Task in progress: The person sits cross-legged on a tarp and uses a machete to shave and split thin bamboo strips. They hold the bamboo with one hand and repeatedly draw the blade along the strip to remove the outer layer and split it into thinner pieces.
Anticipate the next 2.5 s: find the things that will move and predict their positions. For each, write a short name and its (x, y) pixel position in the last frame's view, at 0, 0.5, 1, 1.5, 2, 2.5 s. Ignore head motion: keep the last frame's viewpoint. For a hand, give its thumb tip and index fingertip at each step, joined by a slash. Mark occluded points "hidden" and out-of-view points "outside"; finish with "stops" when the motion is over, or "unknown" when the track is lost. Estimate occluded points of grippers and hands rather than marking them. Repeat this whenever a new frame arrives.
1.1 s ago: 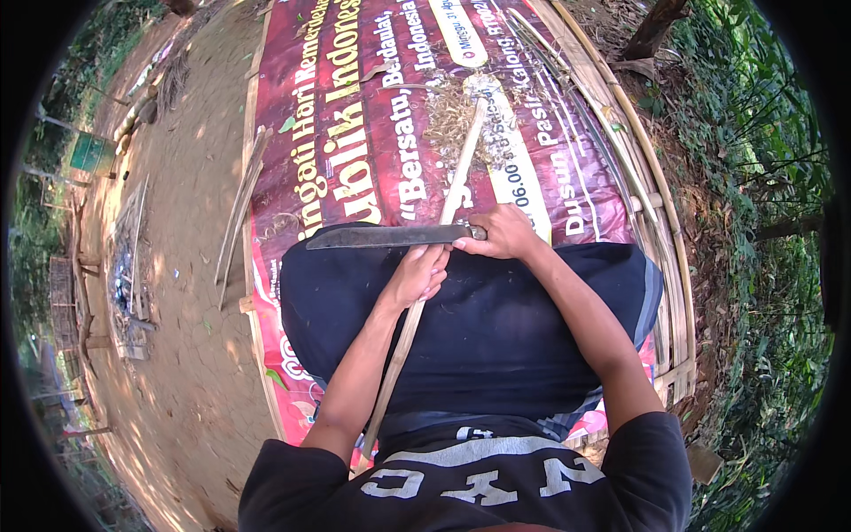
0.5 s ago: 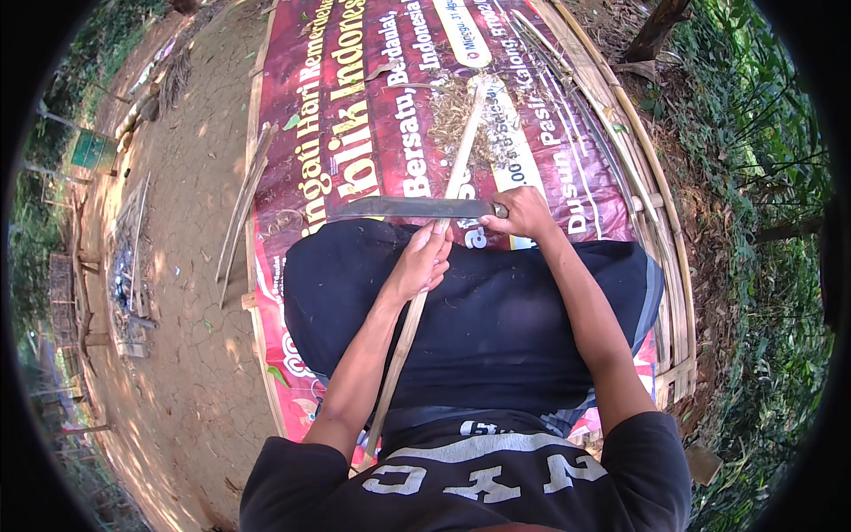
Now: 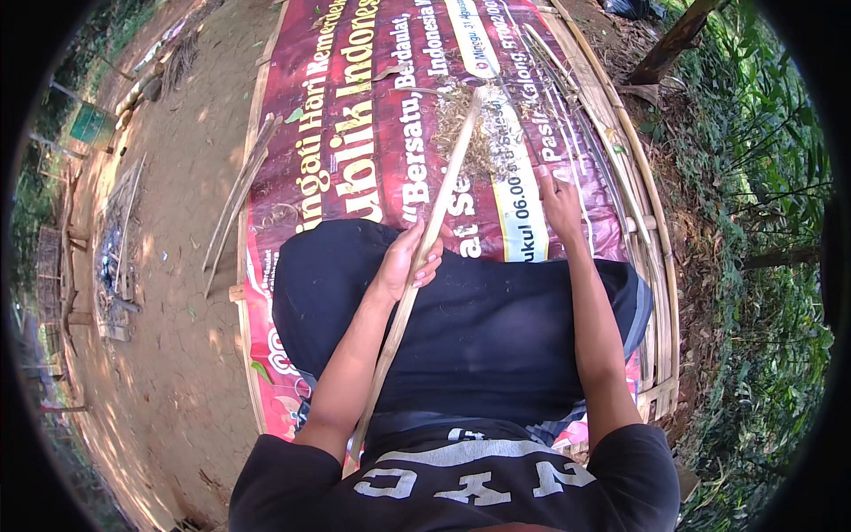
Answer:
machete with dark blade: (545, 157) (402, 231) (418, 213) (441, 208) (598, 137) (437, 164)
left hand: (423, 220)/(451, 234) (457, 253)/(453, 257) (461, 251)/(456, 251) (459, 257)/(454, 254) (430, 235)/(451, 237) (441, 234)/(456, 230)
right hand: (542, 171)/(549, 196) (451, 247)/(472, 239) (470, 230)/(492, 223) (486, 225)/(508, 215) (594, 163)/(587, 193) (484, 199)/(504, 216)

